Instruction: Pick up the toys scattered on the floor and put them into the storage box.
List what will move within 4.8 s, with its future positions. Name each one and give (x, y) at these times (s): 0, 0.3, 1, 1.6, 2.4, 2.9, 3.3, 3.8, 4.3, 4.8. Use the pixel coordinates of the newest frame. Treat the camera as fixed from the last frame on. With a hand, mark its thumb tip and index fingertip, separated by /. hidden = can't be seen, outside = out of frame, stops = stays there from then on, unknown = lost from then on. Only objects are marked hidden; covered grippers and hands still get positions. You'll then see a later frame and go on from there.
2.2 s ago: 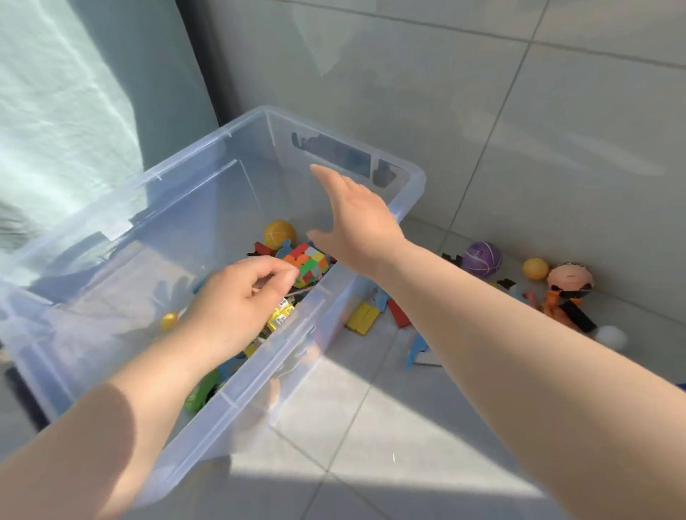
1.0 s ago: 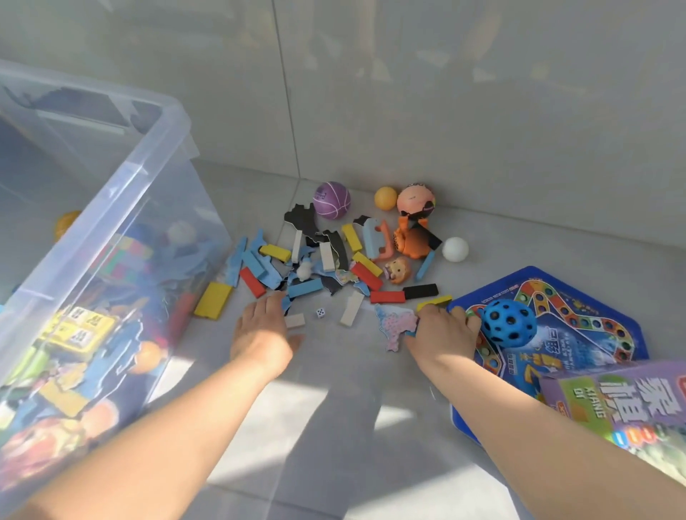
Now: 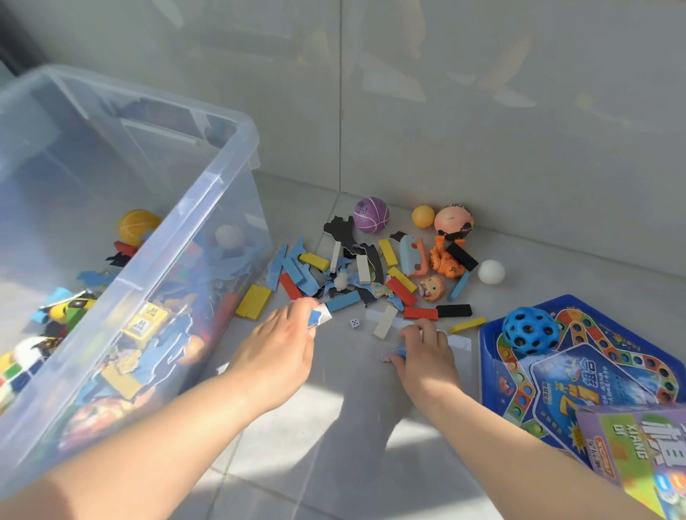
blue ball with holes: (531, 331) (531, 331) (531, 331) (531, 331) (450, 298) (430, 312) (448, 313) (359, 184) (201, 255) (201, 255)
small doll figure: (432, 287) (432, 287) (432, 287) (432, 287) (432, 287) (436, 293) (440, 297) (320, 110) hidden hidden
pink and blue puzzle pieces: (398, 356) (397, 375) (104, 136) hidden hidden hidden hidden hidden hidden hidden
white block: (322, 314) (204, 220) hidden hidden hidden hidden hidden hidden hidden hidden
yellow block: (257, 302) (257, 302) (257, 302) (257, 302) (282, 342) (299, 369) (301, 362) (236, 229) hidden hidden
left hand: (307, 310)/(315, 289) (182, 243)/(192, 214) (164, 298)/(81, 307) (326, 332)/(327, 307) (299, 298)/(282, 268) (291, 347)/(265, 353) (295, 369)/(291, 345) (228, 254)/(221, 245) (55, 280)/(82, 266) (254, 421)/(277, 376)
right hand: (390, 342)/(399, 325) (371, 351)/(404, 331) (97, 58)/(140, 124) (488, 323)/(523, 287) (434, 314)/(421, 251) (416, 321)/(417, 282) (423, 320)/(429, 295) (295, 156)/(306, 95) (115, 202)/(123, 174) (417, 337)/(419, 294)

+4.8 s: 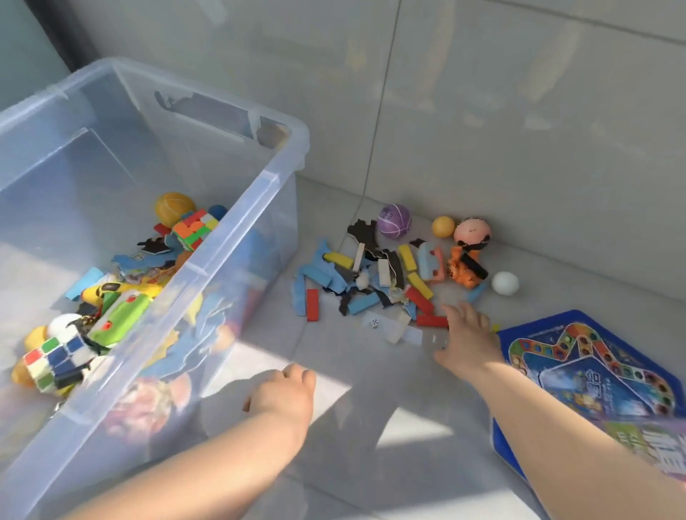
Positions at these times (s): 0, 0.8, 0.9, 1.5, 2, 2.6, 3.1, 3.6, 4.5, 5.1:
yellow block: (294, 352) (305, 280) (310, 281) (329, 266) (355, 246) (124, 239) hidden hidden hidden hidden
red block: (312, 305) (312, 305) (316, 291) (331, 277) (351, 259) (119, 251) hidden hidden hidden hidden
black block: hidden (457, 323) (441, 330) (444, 335) (447, 339) (447, 339) (447, 339) (447, 339) (413, 360) (426, 330)
yellow block: (477, 336) (477, 336) (477, 336) (477, 336) (477, 336) (477, 336) hidden hidden hidden (436, 372)
white block, red blocks and die: hidden hidden hidden (388, 322) (372, 326) (368, 303) (172, 163) hidden hidden hidden
wavy blue puzzle piece: hidden hidden hidden hidden hidden hidden hidden (393, 319) (379, 310) (360, 297)
left hand: (280, 408)/(301, 368) (307, 283)/(291, 273) (328, 282)/(296, 268) (306, 294)/(305, 286) (350, 247)/(357, 227) (132, 242)/(121, 217) (202, 243)/(167, 291) (360, 297)/(377, 288) (375, 320)/(388, 292) (344, 295)/(362, 279)
right hand: (435, 339)/(438, 299) (456, 328)/(455, 317) (440, 335)/(440, 311) (374, 346)/(377, 300) (376, 337)/(370, 309) (363, 312)/(368, 296) (176, 185)/(184, 154) (441, 308)/(436, 282) (434, 363)/(407, 344) (430, 340)/(425, 329)

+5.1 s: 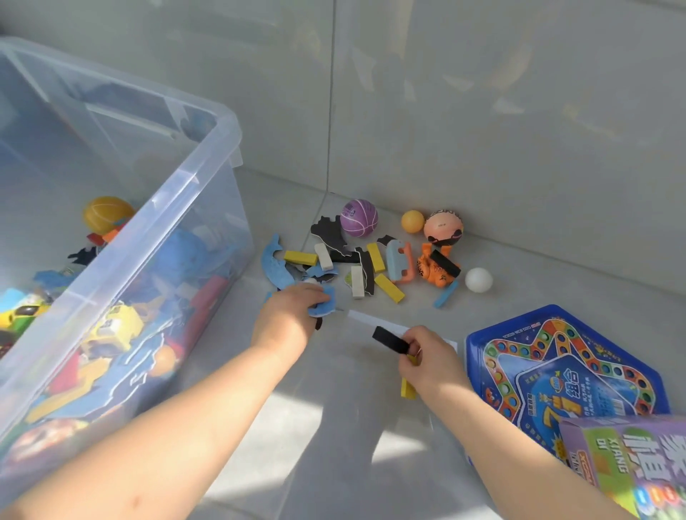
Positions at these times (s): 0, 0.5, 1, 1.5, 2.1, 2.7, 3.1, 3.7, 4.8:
orange toy tiger: (434, 267) (434, 267) (434, 267) (434, 267) (421, 268) (428, 288) (430, 266) (12, 115) hidden
black block: (391, 341) (88, 65) hidden hidden hidden hidden hidden hidden hidden
yellow block: (408, 381) (210, 193) hidden hidden hidden hidden hidden hidden hidden
black block: (445, 263) (445, 263) (445, 263) (445, 263) (429, 261) (436, 283) (444, 265) (3, 90) hidden
blue block: (446, 294) (446, 294) (446, 294) (446, 294) (446, 294) (446, 294) (446, 294) hidden (430, 310)
wavy blue puzzle piece: (322, 305) outside hidden hidden hidden hidden (73, 273) hidden hidden
left hand: (302, 305)/(323, 285) outside (86, 290)/(126, 267) (331, 317)/(319, 262) (328, 327)/(311, 306) (316, 317)/(298, 318) (295, 319)/(284, 331) outside (276, 291)/(261, 272)
right hand: (398, 348)/(394, 336) (198, 126)/(199, 107) (112, 213)/(122, 220) (442, 266)/(464, 217) (413, 303)/(437, 275) (420, 294)/(439, 272) (412, 275)/(427, 254) outside/(14, 66) (430, 317)/(423, 296)

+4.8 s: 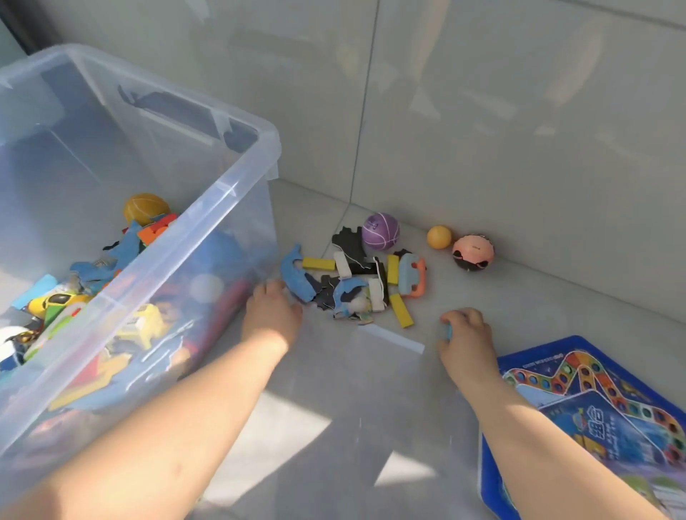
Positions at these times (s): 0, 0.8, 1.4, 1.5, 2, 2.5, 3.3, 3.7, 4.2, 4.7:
small black puzzle piece: (325, 291) (325, 291) (325, 291) (325, 291) (325, 291) (325, 291) (325, 291) (320, 318) (315, 349) (323, 343)
yellow block: (401, 310) (399, 311) (368, 308) (351, 307) (337, 322) (336, 301) hidden hidden hidden hidden
blue block: (448, 330) (406, 314) (369, 308) hidden hidden hidden hidden hidden hidden hidden
curved blue puzzle piece: (296, 276) (300, 281) (304, 324) (306, 323) (285, 329) (155, 206) hidden hidden hidden hidden
small yellow patterned puzzle piece: (361, 311) (361, 311) (361, 311) (361, 311) (361, 311) (361, 311) (361, 311) (361, 311) (348, 332) (430, 266)
left hand: (294, 299)/(280, 279) (300, 297)/(293, 302) (316, 347)/(294, 333) (317, 349)/(297, 336) (287, 339)/(287, 345) (97, 249)/(124, 232) (58, 245)/(77, 235) (336, 317)/(348, 313) (325, 363)/(309, 327) (329, 354)/(313, 341)
right hand: (448, 337)/(441, 315) (387, 316)/(404, 298) (367, 306)/(361, 291) (341, 304)/(347, 292) (327, 341)/(348, 306) (308, 312)/(333, 272) (311, 223)/(290, 205) (369, 345)/(374, 324) (340, 332)/(350, 321) (417, 272)/(424, 263)

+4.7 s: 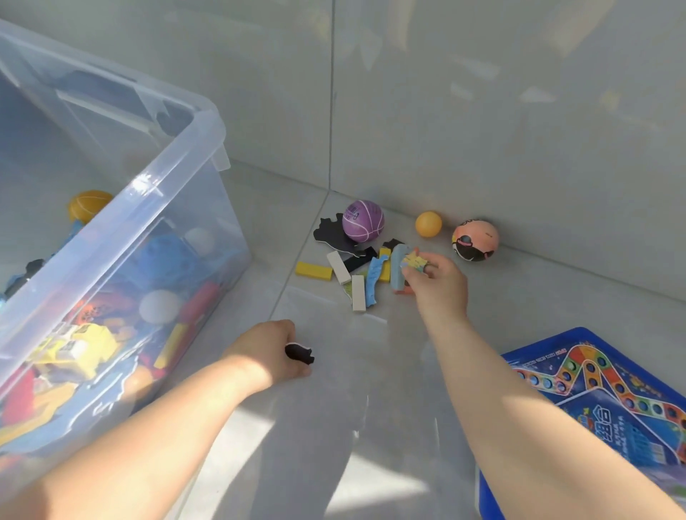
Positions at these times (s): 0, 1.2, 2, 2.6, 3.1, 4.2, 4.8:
orange ping-pong ball: (429, 224) (429, 224) (429, 224) (429, 224) (429, 224) (429, 224) (451, 246)
pink cartoon ball: (475, 239) (475, 239) (475, 239) (475, 239) (475, 239) (472, 248) (463, 284)
gray-blue toy with orange handle: (403, 269) hidden hidden outside hidden hidden hidden
small black puzzle piece: (299, 353) hidden (179, 297) hidden hidden hidden hidden
yellow block: (385, 264) (385, 264) (386, 309) outside hidden hidden hidden
white block: (358, 293) hidden (221, 262) hidden hidden hidden hidden
narrow blue puzzle piece: (374, 278) (378, 324) (279, 271) hidden hidden hidden hidden
green dinosaur puzzle piece: hidden (361, 305) (354, 346) (354, 346) (354, 346) hidden hidden
small yellow patterned puzzle piece: (416, 261) (405, 289) (247, 247) outside hidden hidden hidden
left hand: (308, 363)/(288, 351) (358, 332)/(358, 337) (264, 296)/(203, 278) outside outside/(109, 285) (376, 338)/(356, 323) (315, 262)/(300, 250)
right hand: (403, 265)/(411, 254) (410, 294)/(397, 250) (401, 303)/(400, 289) outside (369, 218)/(351, 197) (459, 264)/(470, 247) (405, 250)/(419, 224)

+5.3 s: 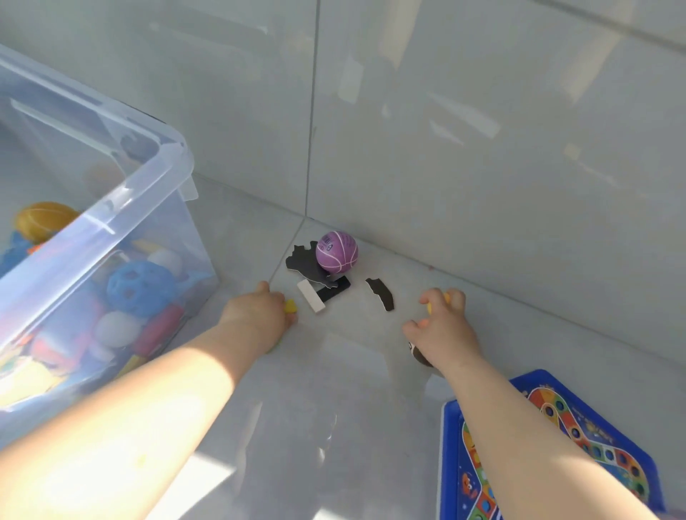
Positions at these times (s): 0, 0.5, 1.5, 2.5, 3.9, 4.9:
purple mini basketball: (337, 252) (337, 252) (337, 252) (337, 252) (337, 252) (365, 276)
orange ping-pong ball: (441, 301) (337, 154) (3, 285) stops
pink cartoon ball: (426, 350) (293, 206) hidden (111, 326) stops
large black puzzle piece: (307, 263) (307, 263) (307, 263) (307, 263) (293, 314) (291, 344)
narrow black puzzle piece: (381, 294) hidden hidden (354, 312) (365, 256) (376, 264)
yellow block: (288, 307) (209, 236) hidden hidden hidden hidden
white block: (311, 296) (311, 296) hidden (295, 320) (274, 308) (273, 355)
black block: (333, 288) (333, 288) (333, 288) (333, 288) hidden (375, 329)
green dinosaur puzzle piece: hidden (214, 343) (0, 332) stops
left hand: (292, 304)/(272, 301) (262, 227)/(171, 265) (256, 291)/(283, 295) (288, 321)/(287, 306) (288, 325)/(272, 277) (288, 355)/(278, 344)
right hand: (412, 321)/(419, 301) (287, 145)/(299, 104) (328, 286)/(311, 272) (368, 306)/(358, 297) (375, 268)/(374, 256) (363, 259)/(360, 247)

